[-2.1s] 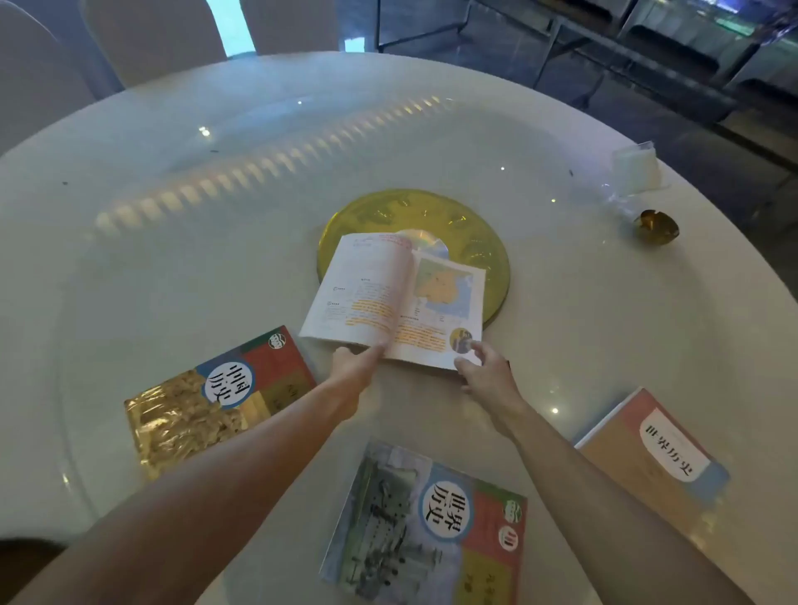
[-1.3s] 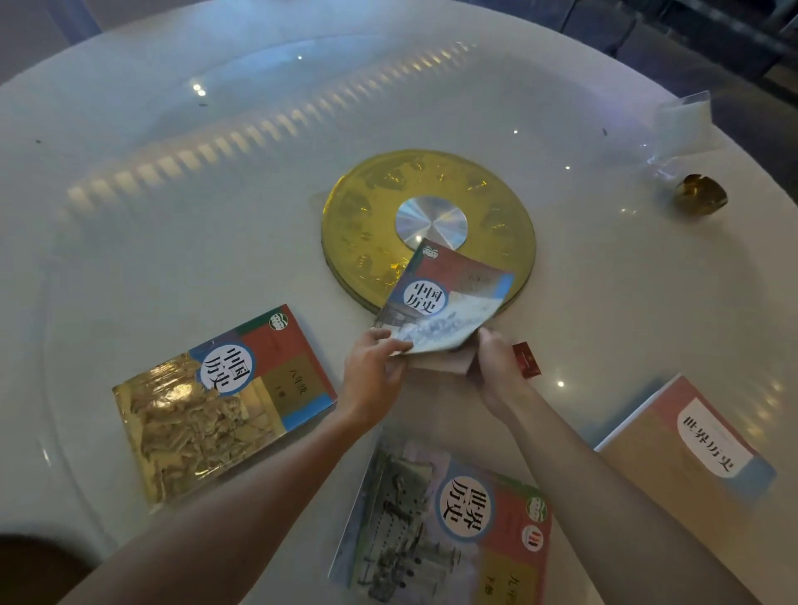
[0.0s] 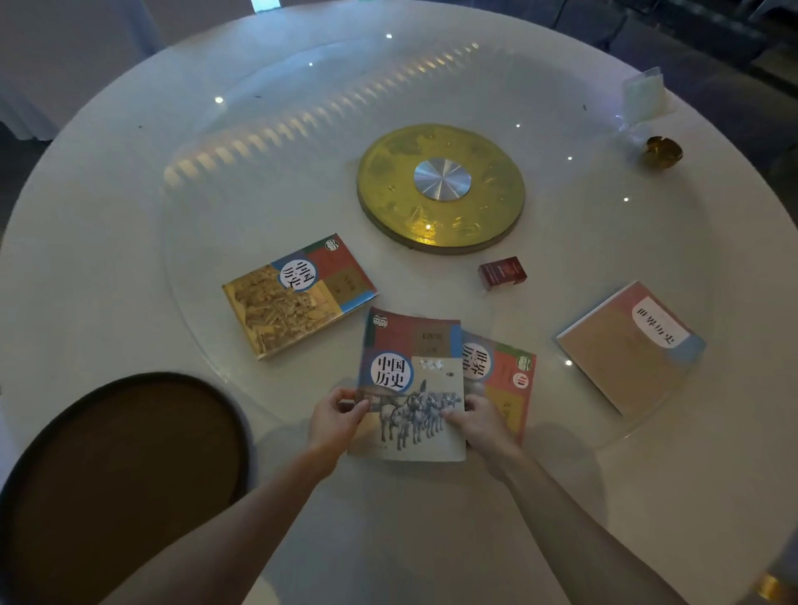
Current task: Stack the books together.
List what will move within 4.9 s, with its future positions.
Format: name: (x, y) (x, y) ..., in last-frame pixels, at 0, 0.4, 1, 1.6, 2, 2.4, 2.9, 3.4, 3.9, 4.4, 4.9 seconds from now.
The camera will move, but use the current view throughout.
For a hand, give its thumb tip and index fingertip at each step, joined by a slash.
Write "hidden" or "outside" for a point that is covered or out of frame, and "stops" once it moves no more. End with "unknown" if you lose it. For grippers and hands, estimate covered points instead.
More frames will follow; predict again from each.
Chinese history textbook with horses on cover: (409, 387) (404, 402) (444, 393) (444, 393) (444, 393) (444, 393) (444, 393) hidden hidden hidden hidden
world history textbook with warship on cover: (479, 384) (479, 384) (479, 384) (462, 391) (495, 344) (514, 299) (486, 286) (447, 389) (442, 392) (437, 393) (447, 401)
left hand: (366, 404)/(364, 404) (358, 417)/(356, 408) (486, 369)/(483, 342) (509, 364)/(518, 348) (518, 318)/(524, 296) (511, 258)/(501, 241) (443, 242)/(432, 231) (403, 382)/(390, 365) (403, 386)/(397, 374) (406, 381)/(394, 372) (559, 329)/(542, 308)
right hand: (444, 412)/(444, 415) (448, 429)/(448, 438) (516, 416)/(530, 422) (521, 422)/(523, 422) (546, 371)/(543, 365) (566, 305)/(568, 294) (532, 265)/(531, 281) (475, 359)/(474, 362) (480, 376)/(487, 377) (476, 391)/(488, 395) (587, 351)/(591, 356)

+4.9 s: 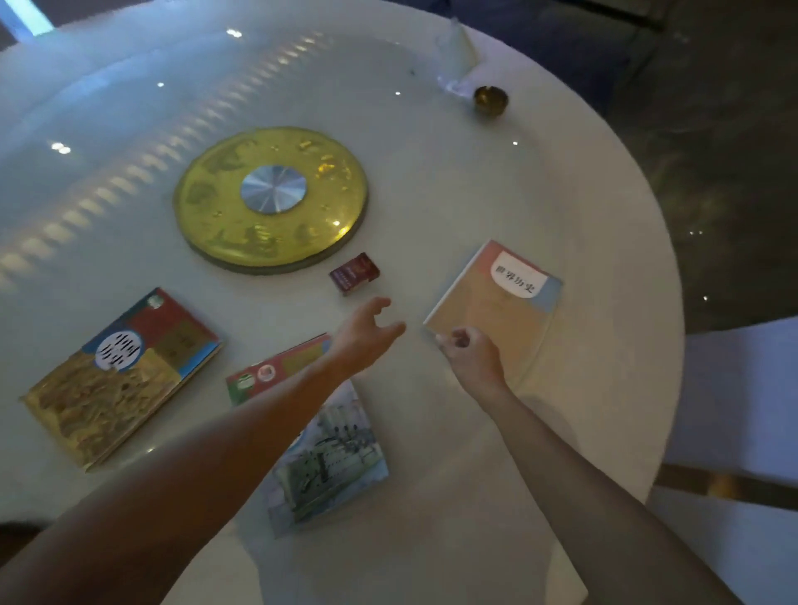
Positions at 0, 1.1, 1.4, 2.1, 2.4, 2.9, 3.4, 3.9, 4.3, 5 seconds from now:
tan world history book: (496, 309) (486, 332) (433, 339) (314, 429) (312, 431) (308, 435) (298, 436) stops
Chinese history textbook with golden relief cover: (122, 374) (122, 374) (122, 374) (122, 374) (122, 374) (122, 374) (122, 374) (144, 365) (145, 367) (131, 431)
left hand: (402, 325)/(387, 305) (444, 341)/(445, 336) (386, 359)/(388, 355) (283, 485)/(272, 477) (267, 477)/(266, 472) (247, 468)/(245, 462) (114, 407)/(107, 395) (75, 385)/(46, 371) (88, 392)/(51, 375) (57, 449)/(81, 435)
right hand: (440, 335)/(451, 336) (504, 359)/(507, 378) (467, 368)/(461, 368) (357, 421)/(356, 412) (361, 419)/(369, 415) (343, 414)/(359, 403) (182, 403)/(191, 409) (146, 401)/(173, 401) (141, 400)/(158, 405) (159, 437)/(156, 443)

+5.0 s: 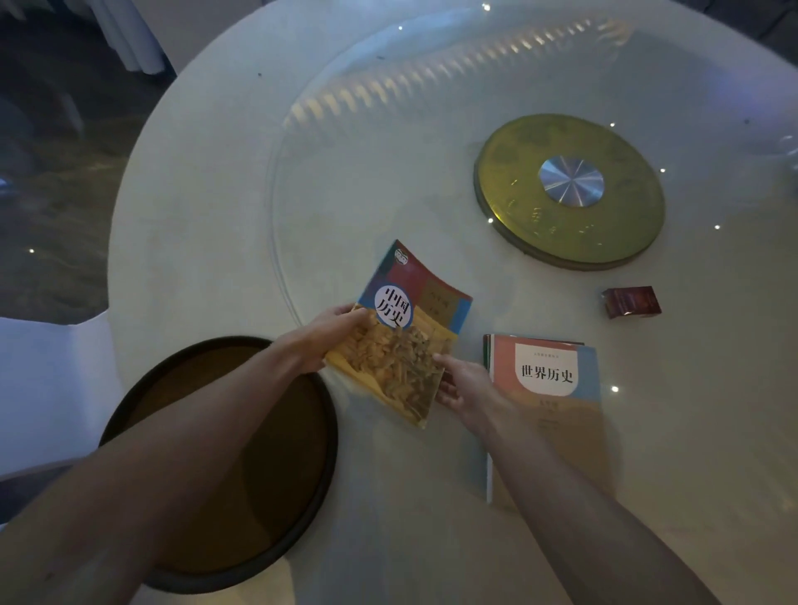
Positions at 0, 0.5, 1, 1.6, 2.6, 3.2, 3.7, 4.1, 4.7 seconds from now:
Chinese history textbook with golden relief cover: (399, 334) (474, 355) (548, 417) stops
left hand: (374, 323)/(383, 320) (447, 365)/(452, 355) (513, 429)/(501, 444) (506, 418)/(502, 410) (545, 364)/(533, 334) (554, 351)/(539, 346) (550, 354)/(549, 339) (540, 344)/(524, 312) (506, 401)/(501, 399)
right hand: (433, 356)/(428, 359) (525, 378)/(520, 375) (598, 427)/(588, 417) (599, 427)/(595, 431) (624, 477)/(625, 487) (565, 519)/(562, 508) (565, 517)/(559, 500) (625, 493)/(616, 499) (596, 452)/(583, 450)

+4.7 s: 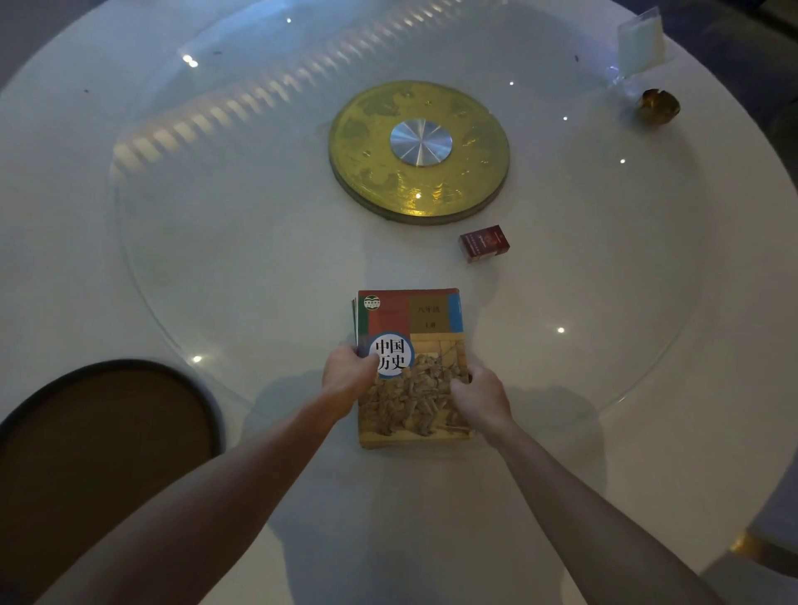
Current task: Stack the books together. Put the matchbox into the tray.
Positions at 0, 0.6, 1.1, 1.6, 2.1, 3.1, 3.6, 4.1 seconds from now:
small red matchbox: (484, 243) (484, 243) (484, 243) (485, 240) (474, 240) (187, 414) (130, 488) (123, 487)
left hand: (371, 359)/(373, 359) (380, 356)/(372, 350) (444, 266)/(431, 247) (479, 252)/(463, 234) (476, 264)/(455, 242) (169, 441)/(181, 430) (112, 512)/(120, 498) (113, 502)/(116, 493)
right hand: (454, 383)/(449, 386) (453, 374)/(450, 373) (484, 286)/(504, 277) (500, 252)/(501, 249) (493, 242)/(495, 241) (202, 401)/(217, 385) (136, 474)/(144, 474) (129, 480)/(145, 468)

